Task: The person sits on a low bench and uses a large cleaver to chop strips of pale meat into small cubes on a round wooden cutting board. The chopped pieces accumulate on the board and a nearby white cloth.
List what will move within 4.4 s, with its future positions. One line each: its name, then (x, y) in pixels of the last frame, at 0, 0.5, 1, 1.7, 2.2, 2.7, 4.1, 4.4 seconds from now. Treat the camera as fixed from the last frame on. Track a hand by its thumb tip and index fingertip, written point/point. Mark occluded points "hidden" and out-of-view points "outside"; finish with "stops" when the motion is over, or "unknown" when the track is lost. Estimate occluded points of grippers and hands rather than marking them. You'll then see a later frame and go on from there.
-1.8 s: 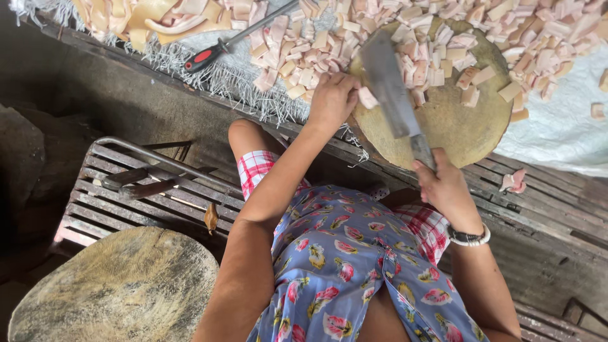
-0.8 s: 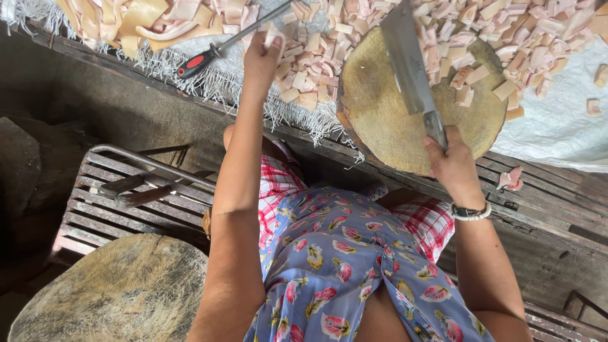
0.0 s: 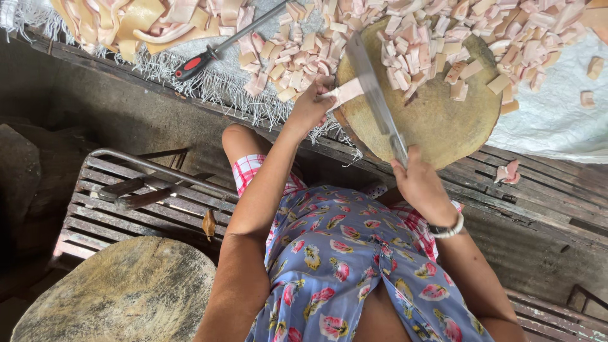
large steel cleaver: (375, 97) (381, 83) (396, 72) (370, 100) (362, 96) (406, 66) (444, 82) (499, 75)
heap of chopped meat cubes: (414, 55) (414, 55) (414, 55) (414, 55) (414, 55) (414, 55) (404, 62) (419, 48)
left hand: (335, 100)/(329, 96) (341, 99)/(331, 94) (342, 93)/(331, 91) (339, 101)/(336, 91) (331, 95)/(324, 89) (339, 77)/(338, 70) (381, 85)/(384, 80) (410, 91)/(405, 47)
right hand: (396, 157)/(410, 151) (394, 154)/(408, 144) (395, 154)/(411, 144) (391, 157)/(405, 151) (386, 157)/(401, 149) (414, 145)/(422, 141) (439, 165)/(445, 159) (461, 157)/(468, 153)

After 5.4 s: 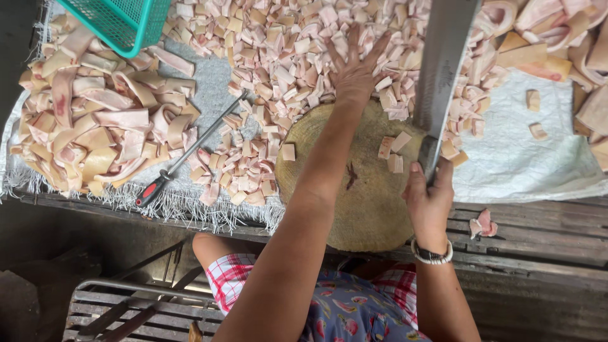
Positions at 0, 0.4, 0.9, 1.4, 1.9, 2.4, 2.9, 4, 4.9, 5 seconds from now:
large steel cleaver: (444, 76) (448, 70) (394, 70) (226, 58) (136, 71) (145, 67) (169, 71) (214, 70) (306, 153) (314, 164)
heap of chopped meat cubes: (359, 52) (352, 35) (352, 20) stops
bunch of pale meat strips: (166, 114) (166, 114) (166, 114) (142, 100) (146, 100) (147, 95) (161, 100) (249, 140) stops
left hand: (369, 80)/(385, 37) (362, 54)/(376, 9) (338, 47)/(331, 12) (140, 98)/(107, 95) (131, 96)/(105, 88) (145, 92)/(123, 89) (186, 109)/(181, 102) (200, 119)/(179, 105) (206, 149)/(193, 131) (247, 150)/(243, 144)
right hand: (413, 167)/(424, 161) (413, 164)/(420, 162) (382, 164)/(393, 158) (252, 133)/(260, 123) (163, 110)/(169, 101) (174, 108)/(180, 98) (198, 117)/(206, 108) (238, 125)/(245, 115) (332, 225)/(338, 219) (337, 234)/(344, 230)

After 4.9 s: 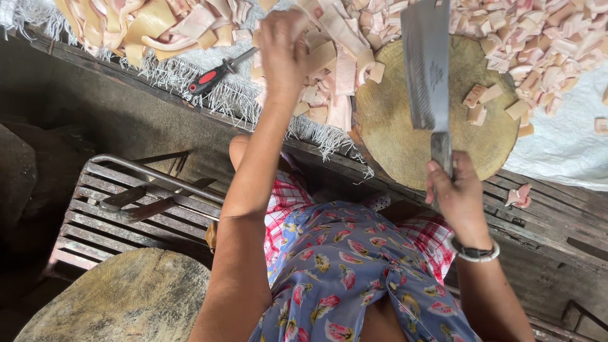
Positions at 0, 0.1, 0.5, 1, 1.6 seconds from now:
large steel cleaver: (428, 81) (427, 97) (424, 106) (412, 106) (412, 118)
wide pale meat strip: hidden hidden hidden (323, 56) (373, 70)
left hand: (305, 45)/(304, 16) (351, 61)/(354, 52) (349, 71)/(358, 58) (287, 67)/(295, 51) (387, 62)/(384, 38)
right hand: (430, 164)/(436, 160) (426, 175)/(431, 173) (421, 181)/(426, 178) (419, 172)/(425, 171) (408, 189)/(412, 187)

